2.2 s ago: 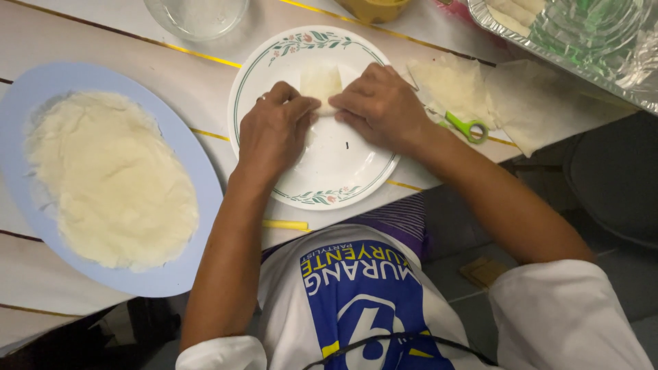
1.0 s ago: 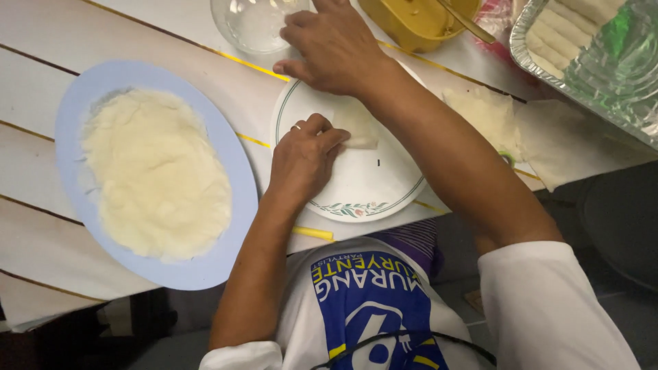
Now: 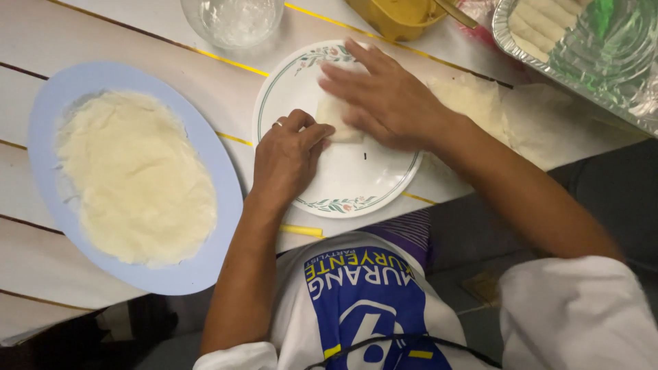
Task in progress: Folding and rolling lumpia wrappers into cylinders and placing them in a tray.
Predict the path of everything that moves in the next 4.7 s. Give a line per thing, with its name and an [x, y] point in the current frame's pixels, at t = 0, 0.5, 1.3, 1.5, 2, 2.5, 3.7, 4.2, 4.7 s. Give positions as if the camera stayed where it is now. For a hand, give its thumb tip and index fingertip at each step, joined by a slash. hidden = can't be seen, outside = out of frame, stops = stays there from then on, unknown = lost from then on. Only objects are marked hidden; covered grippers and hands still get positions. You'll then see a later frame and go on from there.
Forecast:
right hand: [347, 114]/[324, 81] [359, 160]/[335, 106] [350, 151]/[321, 101] [358, 143]/[336, 83] [365, 167]/[345, 101] [352, 163]/[333, 104] [346, 142]/[344, 137] [345, 142]/[346, 131] [352, 136]/[349, 129]

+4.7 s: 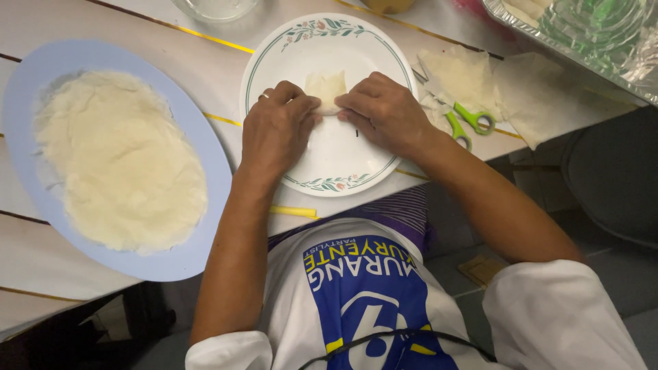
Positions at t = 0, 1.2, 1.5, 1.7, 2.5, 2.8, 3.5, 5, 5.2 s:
left hand: [314, 114]/[315, 106] [319, 102]/[319, 91] [317, 105]/[318, 95] [317, 104]/[319, 92] [315, 102]/[320, 95] [316, 104]/[319, 96] stops
right hand: [341, 110]/[338, 102] [336, 103]/[336, 97] [337, 105]/[337, 95] [339, 106]/[337, 94] [352, 105]/[355, 82] [351, 102]/[356, 80] [346, 104]/[355, 82] stops

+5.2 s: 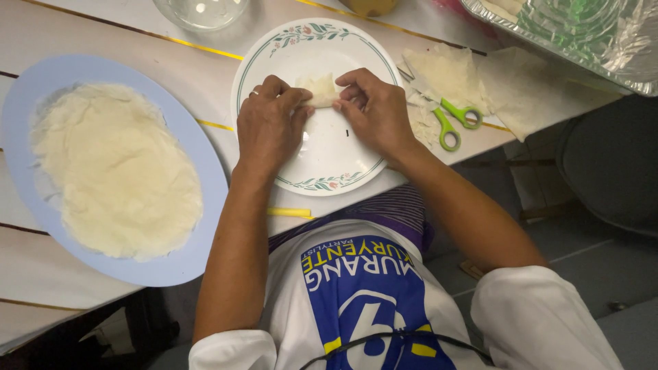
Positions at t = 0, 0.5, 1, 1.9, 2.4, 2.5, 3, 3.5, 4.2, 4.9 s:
pale lumpia wrapper roll: [319, 94] [317, 94] [319, 95] [319, 94] [318, 92] [317, 91] [320, 89] [316, 85] [316, 81] [318, 75]
left hand: [309, 108]/[307, 96] [309, 108]/[307, 96] [307, 105]/[308, 94] [301, 105]/[301, 94] [299, 101]/[297, 96] [301, 100]/[292, 102] [303, 98]/[305, 90] [307, 96]/[307, 74] [306, 88]/[307, 75] [309, 80]/[307, 76]
right hand: [335, 104]/[339, 85] [332, 107]/[329, 91] [328, 108]/[327, 83] [331, 108]/[331, 79] [328, 99]/[331, 90] [328, 97]/[331, 89] [333, 99]/[334, 71] [321, 86]/[323, 82] [322, 84]/[325, 75] [322, 86]/[321, 60]

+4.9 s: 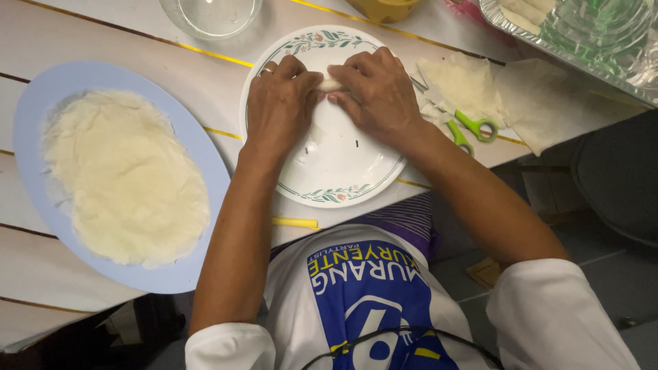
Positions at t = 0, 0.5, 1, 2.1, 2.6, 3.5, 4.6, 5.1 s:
left hand: [319, 89]/[316, 85] [333, 85]/[327, 77] [327, 82]/[324, 79] [330, 90]/[328, 82] [332, 91]/[330, 78] [331, 89]/[332, 79] stops
right hand: [331, 95]/[332, 70] [329, 86]/[334, 79] [337, 86]/[339, 73] [341, 96]/[341, 61] [351, 92]/[356, 56] [352, 89]/[363, 55] [349, 88]/[356, 59] [343, 94]/[348, 55]

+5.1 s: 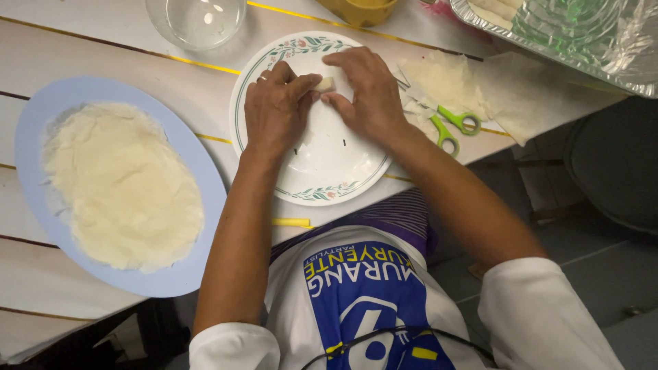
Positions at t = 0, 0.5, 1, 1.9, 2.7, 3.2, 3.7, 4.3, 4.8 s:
pale lumpia wrapper roll: [321, 84] [321, 86] [318, 88] [313, 87] [309, 85] [313, 88] [318, 92] [309, 92] [309, 92]
left hand: [313, 91]/[317, 79] [314, 91]/[316, 81] [317, 91]/[318, 80] [296, 96]/[301, 80] [304, 89]/[307, 80] [303, 92]/[307, 78] [304, 96]/[307, 85] [309, 96]/[307, 81] [299, 103]/[298, 83]
right hand: [325, 96]/[326, 59] [321, 95]/[322, 76] [321, 93]/[321, 80] [320, 96]/[316, 73] [313, 86]/[315, 82] [319, 91]/[319, 78] [318, 103]/[315, 75] [309, 94]/[314, 91] [318, 96]/[317, 86]

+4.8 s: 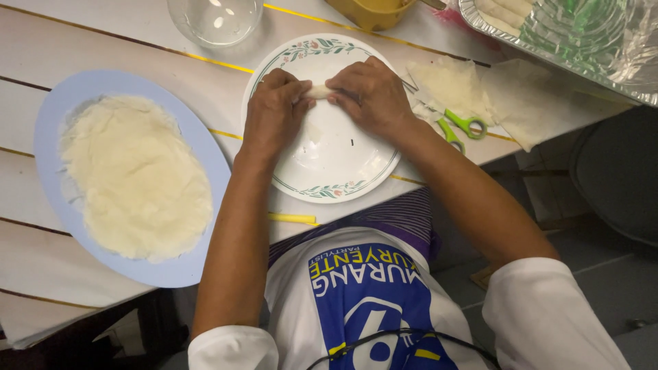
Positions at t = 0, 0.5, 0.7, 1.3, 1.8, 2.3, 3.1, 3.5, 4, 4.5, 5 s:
pale lumpia wrapper roll: [320, 91] [318, 92] [317, 91] [325, 89] [331, 90] [329, 92] [322, 86] [314, 106] [324, 121] [334, 131] [346, 133]
left hand: [309, 102]/[309, 83] [306, 99]/[308, 82] [312, 103]/[306, 84] [332, 97]/[323, 84] [327, 98]/[327, 84] [336, 96]/[327, 85] [320, 95]/[320, 86] [302, 112]/[313, 116] [314, 122]/[325, 120] [339, 140]/[339, 122] [351, 143]/[349, 122]
right hand: [329, 95]/[328, 86] [328, 95]/[328, 84] [327, 94]/[327, 83] [329, 94]/[331, 83] [343, 99]/[341, 70] [333, 93]/[332, 86] [342, 105]/[342, 52] [345, 125]/[342, 64] [329, 125]/[329, 79] [344, 136]/[348, 97] [359, 134]/[363, 99]

